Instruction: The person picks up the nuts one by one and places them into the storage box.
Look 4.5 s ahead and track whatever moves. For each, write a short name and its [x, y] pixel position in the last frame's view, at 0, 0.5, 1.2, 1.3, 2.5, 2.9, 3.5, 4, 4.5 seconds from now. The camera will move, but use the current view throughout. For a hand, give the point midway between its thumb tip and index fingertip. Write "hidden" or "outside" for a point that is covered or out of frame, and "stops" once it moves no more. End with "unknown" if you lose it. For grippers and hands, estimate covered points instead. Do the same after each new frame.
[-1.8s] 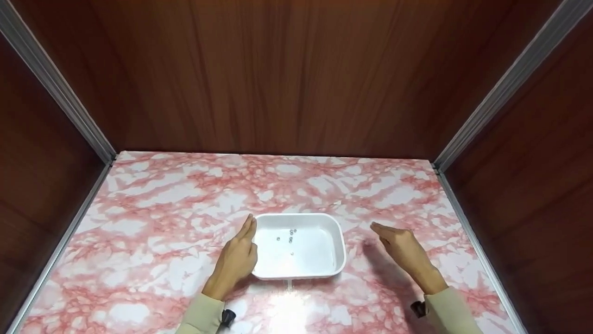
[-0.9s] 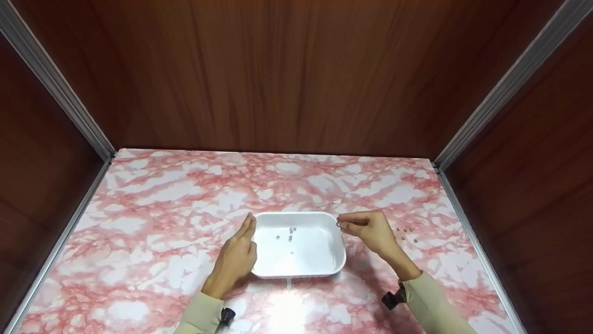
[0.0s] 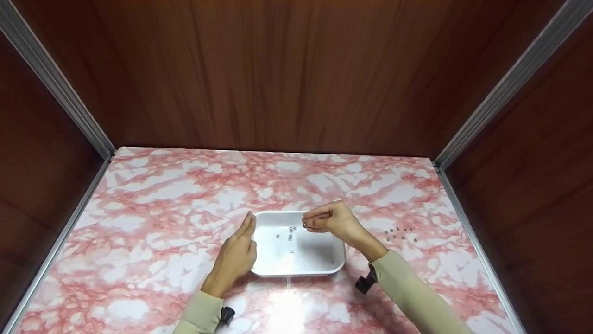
small silver hex nut: [305, 225] [297, 220] [282, 228] stops
right hand: [311, 217] [302, 213] [302, 211] [303, 211] [369, 210] [400, 213] [411, 228] [415, 238] [417, 238]

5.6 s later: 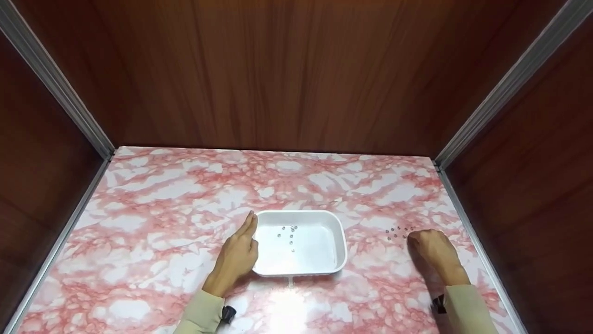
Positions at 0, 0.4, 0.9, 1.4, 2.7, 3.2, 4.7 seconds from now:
small silver hex nut: hidden hidden [392, 225] [365, 225] [309, 227] [304, 226] [295, 238]
right hand: [418, 238] [410, 232] [395, 221] [372, 215] [314, 217] [308, 217] [404, 236]

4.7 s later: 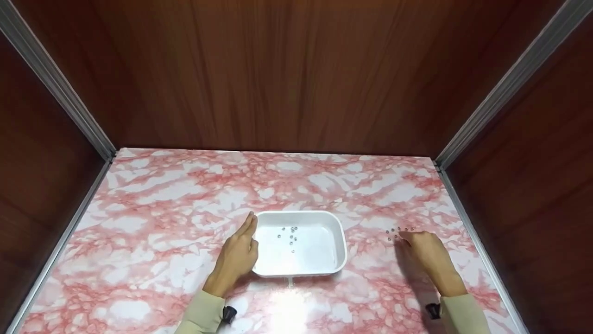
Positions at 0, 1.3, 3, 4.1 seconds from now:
small silver hex nut: [403, 238] hidden hidden [346, 229]
right hand: [404, 236] [406, 237] [394, 232] [352, 219]

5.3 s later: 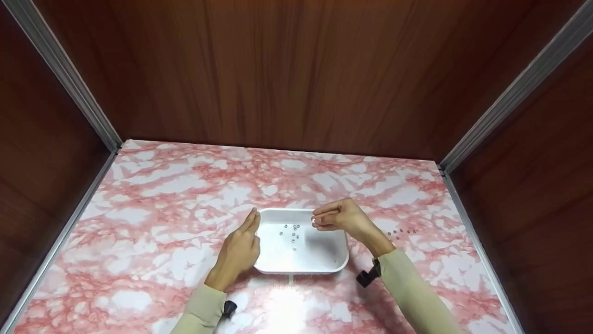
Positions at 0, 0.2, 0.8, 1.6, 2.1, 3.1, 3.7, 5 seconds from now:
small silver hex nut: [314, 221] [308, 219] [301, 215] [284, 234] stops
right hand: [320, 214] [314, 213] [307, 208] [321, 213] [354, 225] [389, 246] stops

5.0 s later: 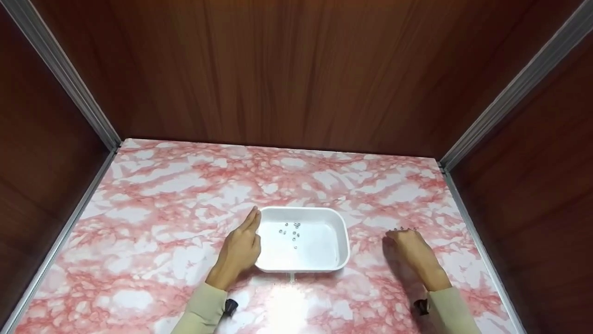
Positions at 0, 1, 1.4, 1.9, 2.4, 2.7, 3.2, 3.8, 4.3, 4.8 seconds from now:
small silver hex nut: hidden [371, 224] [355, 221] [333, 221] [316, 220] [305, 221] [297, 222] [288, 248] stops
right hand: [391, 240] [374, 219] [359, 214] [339, 213] [323, 211] [310, 213] [301, 213] [301, 213] [327, 211] [360, 216]

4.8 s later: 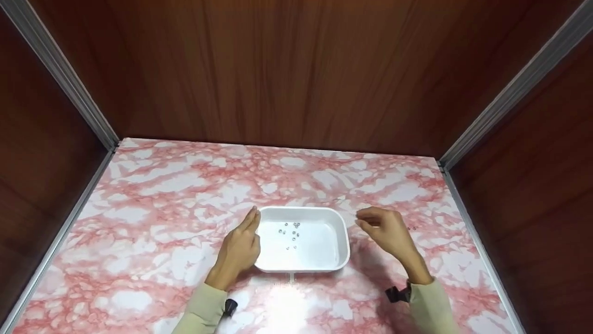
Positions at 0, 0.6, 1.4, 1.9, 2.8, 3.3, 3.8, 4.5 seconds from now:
small silver hex nut: hidden hidden [398, 236] hidden hidden hidden [381, 224] [353, 222]
right hand: [360, 216] [389, 226] [399, 237] [399, 237] [398, 236] [397, 236] [385, 222] [359, 214]

